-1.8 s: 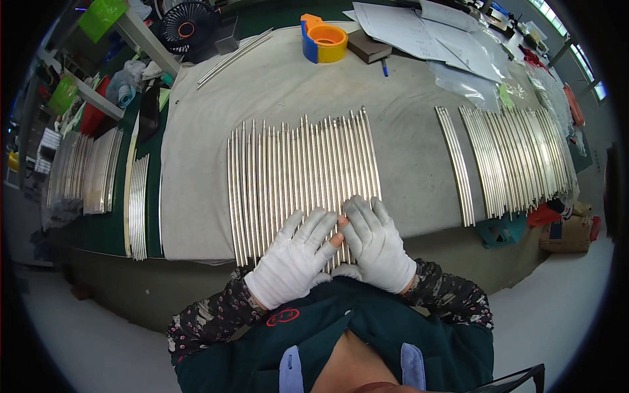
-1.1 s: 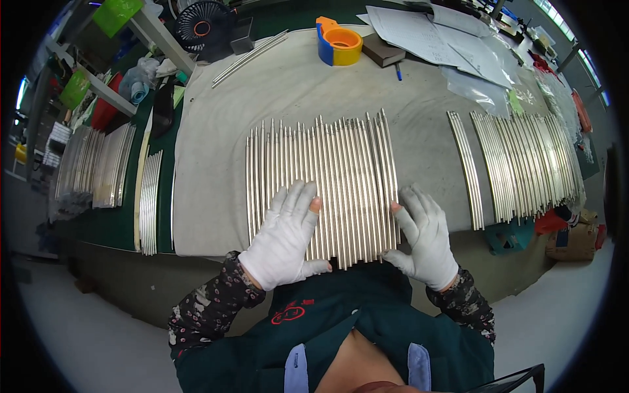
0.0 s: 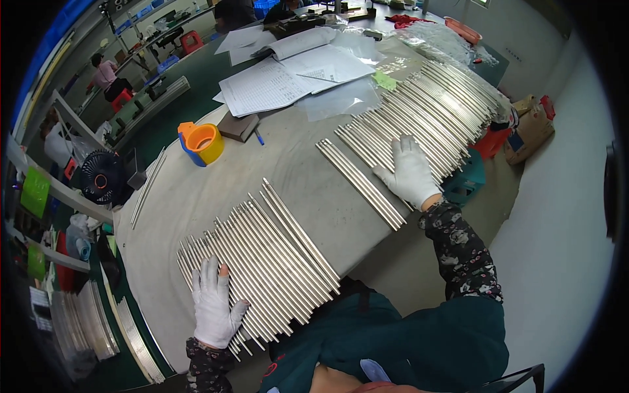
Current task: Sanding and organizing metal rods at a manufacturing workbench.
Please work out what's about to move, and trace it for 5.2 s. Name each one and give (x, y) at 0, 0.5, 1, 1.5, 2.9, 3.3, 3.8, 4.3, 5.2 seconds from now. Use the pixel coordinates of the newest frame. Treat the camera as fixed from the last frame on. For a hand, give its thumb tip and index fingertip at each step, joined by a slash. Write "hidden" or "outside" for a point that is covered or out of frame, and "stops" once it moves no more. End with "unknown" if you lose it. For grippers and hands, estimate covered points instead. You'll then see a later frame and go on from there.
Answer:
brown sanding block: (238, 126) (238, 126) (238, 126) (238, 126) (238, 126) (238, 126) (238, 126) (238, 126) (280, 140)
large batch of metal rods: (258, 267) (259, 265) (254, 275) (240, 286) (244, 277) stops
small batch of metal rods: (388, 160) (379, 171) (328, 212) (310, 229) (323, 217) (324, 218) (331, 217) (336, 217) (331, 215)
bunch of four metal rods: (363, 182) (362, 185) (301, 232) (282, 244) hidden hidden hidden hidden hidden
left hand: (250, 302)/(222, 262) (252, 301)/(227, 263) (237, 313)/(217, 275) (226, 320)/(208, 277) (294, 179)/(284, 149) (306, 188)/(303, 154) (332, 227)/(336, 187) (341, 228)/(342, 194) (341, 224)/(346, 187)
right hand: (376, 168)/(396, 139) (370, 153)/(399, 149) (328, 197)/(357, 177) (313, 223)/(331, 202) (382, 301)/(375, 293) (367, 295)/(362, 288) (380, 271)/(380, 266) (289, 164)/(286, 140) (291, 157)/(293, 118)

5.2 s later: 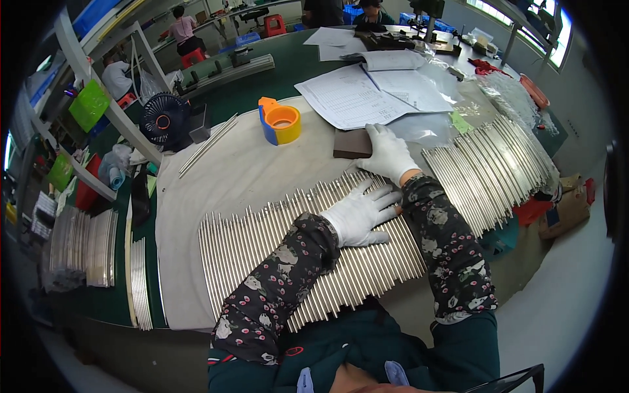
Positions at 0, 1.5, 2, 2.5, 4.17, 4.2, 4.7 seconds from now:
brown sanding block: (354, 144) (454, 248) (451, 249) (450, 256) (430, 254) (429, 251) (449, 276)
right hand: (358, 163)/(370, 128) (440, 265)/(462, 235) (438, 266)/(458, 237) (437, 274)/(458, 244) (416, 273)/(430, 243) (416, 274)/(430, 245) (434, 296)/(450, 268)

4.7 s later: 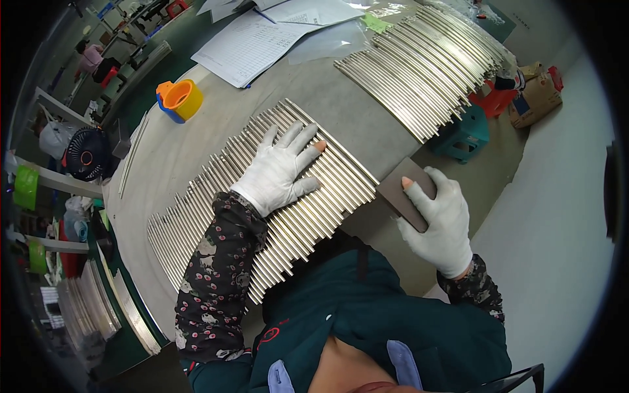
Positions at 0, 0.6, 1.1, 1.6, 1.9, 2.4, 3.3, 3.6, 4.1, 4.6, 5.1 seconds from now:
brown sanding block: (408, 194) (387, 187) (418, 199) (406, 199) (396, 184) (379, 165) (379, 154) (424, 192) (399, 204) (396, 210) (413, 202)
right hand: (404, 218)/(408, 182) (385, 209)/(384, 173) (415, 224)/(420, 192) (402, 225)/(405, 191) (392, 206)/(395, 170) (385, 195)/(384, 160) (379, 179)/(382, 145) (420, 215)/(423, 182) (398, 230)/(400, 196) (395, 235)/(397, 201) (407, 227)/(413, 193)

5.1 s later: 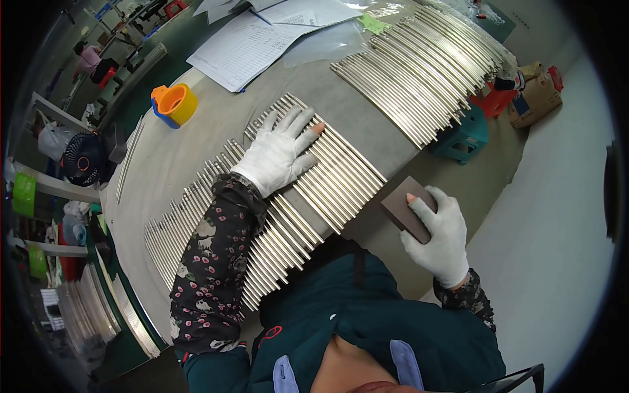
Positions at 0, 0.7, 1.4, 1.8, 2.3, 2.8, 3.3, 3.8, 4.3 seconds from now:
brown sanding block: (411, 208) (384, 219) (404, 200) (388, 196) (411, 213) (371, 177) (416, 203) (409, 204) (402, 203)
left hand: (311, 155)/(316, 120) (331, 142)/(334, 114) (329, 146)/(332, 115) stops
right hand: (405, 233)/(411, 200) (382, 244)/(388, 210) (396, 225)/(404, 190) (383, 213)/(383, 177) (406, 239)/(409, 205) (374, 209)/(374, 168) (406, 229)/(416, 195) (401, 226)/(406, 193) (399, 228)/(403, 195)

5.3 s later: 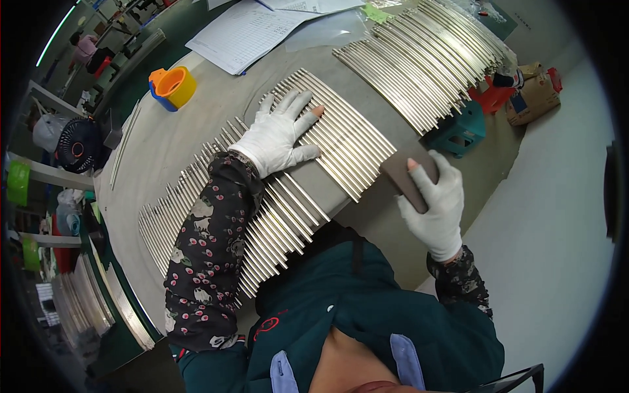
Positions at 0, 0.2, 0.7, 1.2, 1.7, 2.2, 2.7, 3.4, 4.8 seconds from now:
brown sanding block: (411, 177) (378, 205) (413, 185) (388, 198) (399, 209) (394, 212) (391, 210) (365, 234) (362, 245)
large batch of metal rods: (224, 214) (224, 214) (226, 228) (240, 214) (240, 214) (240, 214) (238, 213) (238, 214) (234, 219)
left hand: (319, 154)/(319, 107) (318, 149)/(320, 105) (259, 205)/(262, 156) (303, 168)/(308, 125) unknown
right hand: (397, 206)/(405, 170) (386, 228)/(382, 192) (407, 210)/(415, 172) (382, 222)/(386, 186) (392, 234)/(397, 199) (390, 234)/(387, 198) (387, 235)/(391, 203) (368, 263)/(363, 229) (360, 266)/(356, 236)

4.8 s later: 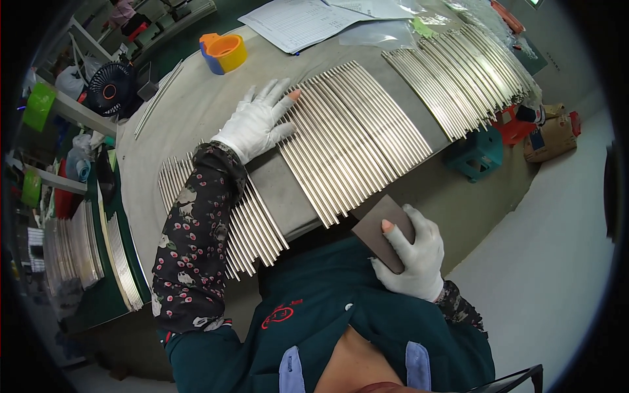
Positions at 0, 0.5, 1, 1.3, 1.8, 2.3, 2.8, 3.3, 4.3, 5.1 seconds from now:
brown sanding block: (385, 232) (370, 176) (404, 200) (382, 177) (377, 227) (373, 204) (417, 208) (425, 182) (261, 86) (224, 128)
large batch of metal rods: (263, 187) (264, 189) (266, 189) (265, 190) (264, 190) (259, 190) (254, 189) (223, 206) (255, 186) (250, 188)
left hand: (294, 130)/(296, 96) (314, 178)/(328, 131) (314, 175)/(328, 131) stops
right hand: (378, 255)/(384, 220) (367, 204)/(372, 166) (394, 224)/(403, 188) (381, 205)/(386, 169) (370, 255)/(374, 218) (368, 226)/(373, 190) (406, 235)/(416, 196) (418, 205)/(431, 163) (269, 89)/(261, 81) (222, 126)/(222, 120)

